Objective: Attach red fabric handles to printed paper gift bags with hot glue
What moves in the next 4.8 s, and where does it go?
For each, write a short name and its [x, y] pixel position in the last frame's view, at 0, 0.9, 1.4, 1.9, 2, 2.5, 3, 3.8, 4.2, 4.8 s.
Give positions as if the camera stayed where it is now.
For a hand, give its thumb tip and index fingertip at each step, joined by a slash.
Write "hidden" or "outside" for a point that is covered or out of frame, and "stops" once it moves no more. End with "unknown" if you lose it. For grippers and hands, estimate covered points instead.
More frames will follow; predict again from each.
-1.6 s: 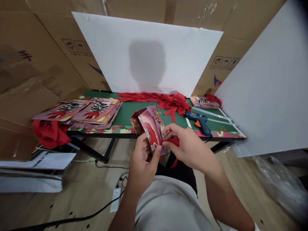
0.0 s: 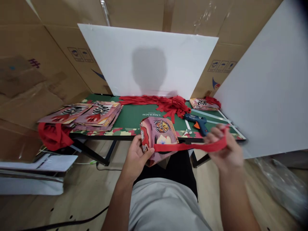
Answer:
pink printed paper gift bag: [159, 136] [153, 138] [151, 137] [150, 136] [150, 136] [151, 134] [151, 137] [151, 136] [149, 136] [139, 117]
red fabric handle strip: [193, 147] [162, 162] [164, 162] [164, 154] [165, 154] [169, 153] [169, 163] [168, 163] [167, 159] [162, 152]
left hand: [156, 146]/[147, 137] [157, 152]/[148, 139] [157, 154]/[147, 141] [157, 156]/[147, 142] [157, 156]/[148, 143] [160, 160]/[149, 144] [159, 160]/[154, 145] [158, 160]/[150, 143] [158, 160]/[154, 145] [147, 137]/[158, 120]
right hand: [221, 127]/[214, 131] [163, 141]/[166, 151] [163, 142]/[165, 153] [162, 140]/[162, 147] [162, 141]/[162, 147] [163, 147]/[168, 156] [158, 150]/[165, 158] [163, 143]/[165, 152] [158, 142]/[164, 145] [160, 126]/[163, 123]

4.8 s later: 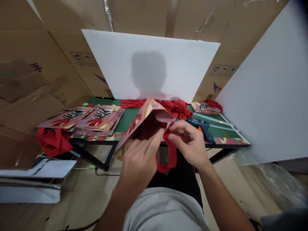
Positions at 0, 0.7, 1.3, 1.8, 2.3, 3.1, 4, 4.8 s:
pink printed paper gift bag: [144, 123] [143, 113] [144, 115] [143, 115] [144, 114] [143, 113] stops
red fabric handle strip: [169, 160] [151, 141] [153, 141] [155, 140] [155, 139] [152, 138] stops
left hand: [153, 144]/[165, 127] [147, 129]/[153, 124] [143, 139]/[145, 133] [145, 133]/[145, 127] [149, 133]/[145, 129] [143, 128]/[146, 126] [142, 126]/[141, 117] [140, 126]/[140, 118]
right hand: [166, 133]/[169, 129] [156, 126]/[152, 123] [156, 128]/[151, 125] [157, 129]/[150, 124] [157, 128]/[151, 125] [156, 126]/[151, 124] [154, 125]/[150, 123] [153, 124]/[150, 123]

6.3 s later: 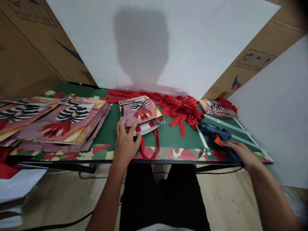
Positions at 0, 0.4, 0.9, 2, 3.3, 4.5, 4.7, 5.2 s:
blue hot glue gun: [219, 136] [219, 139] [165, 132] [154, 133] [148, 137] [158, 137] [159, 140] [158, 131]
left hand: [138, 132]/[139, 122] [138, 132]/[139, 121] [137, 134]/[139, 121] [138, 135]/[133, 119] stops
right hand: [220, 141]/[221, 143] [216, 150]/[201, 145] [165, 145]/[162, 142] [156, 145]/[154, 145] [162, 144]/[169, 146] [167, 144]/[168, 143] [167, 146]/[165, 142] [160, 143]/[155, 141]

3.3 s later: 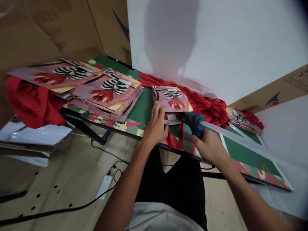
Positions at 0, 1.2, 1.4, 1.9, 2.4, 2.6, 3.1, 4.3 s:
blue hot glue gun: [195, 124] [204, 126] [204, 129] [193, 123] [191, 122] [191, 122] [195, 122] hidden
right hand: [191, 136]/[199, 140] [197, 137]/[196, 137] [197, 139]/[192, 135] [191, 135]/[186, 131] [188, 134]/[185, 133] [188, 134]/[185, 134] [192, 134]/[192, 137] unknown

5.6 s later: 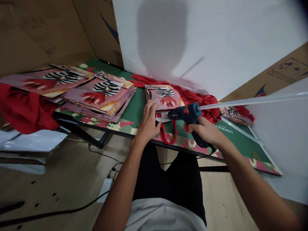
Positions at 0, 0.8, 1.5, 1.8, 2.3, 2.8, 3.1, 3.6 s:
pink printed paper gift bag: [164, 100] [163, 100] [155, 100] [156, 100] [158, 100] stops
blue hot glue gun: [189, 117] [197, 122] [187, 119] [189, 119] [196, 121] [191, 120] [185, 117] [203, 124]
right hand: [188, 129]/[188, 130] [190, 133]/[190, 133] [181, 129]/[185, 135] [182, 130]/[185, 134] [188, 129]/[188, 130] [186, 130]/[186, 131] [182, 129]/[186, 133] [194, 135]/[194, 133]

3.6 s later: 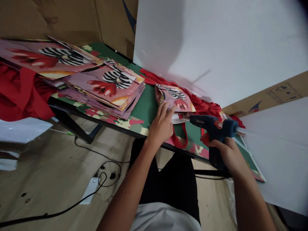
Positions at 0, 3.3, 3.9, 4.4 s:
blue hot glue gun: [217, 132] hidden [200, 126] [201, 125]

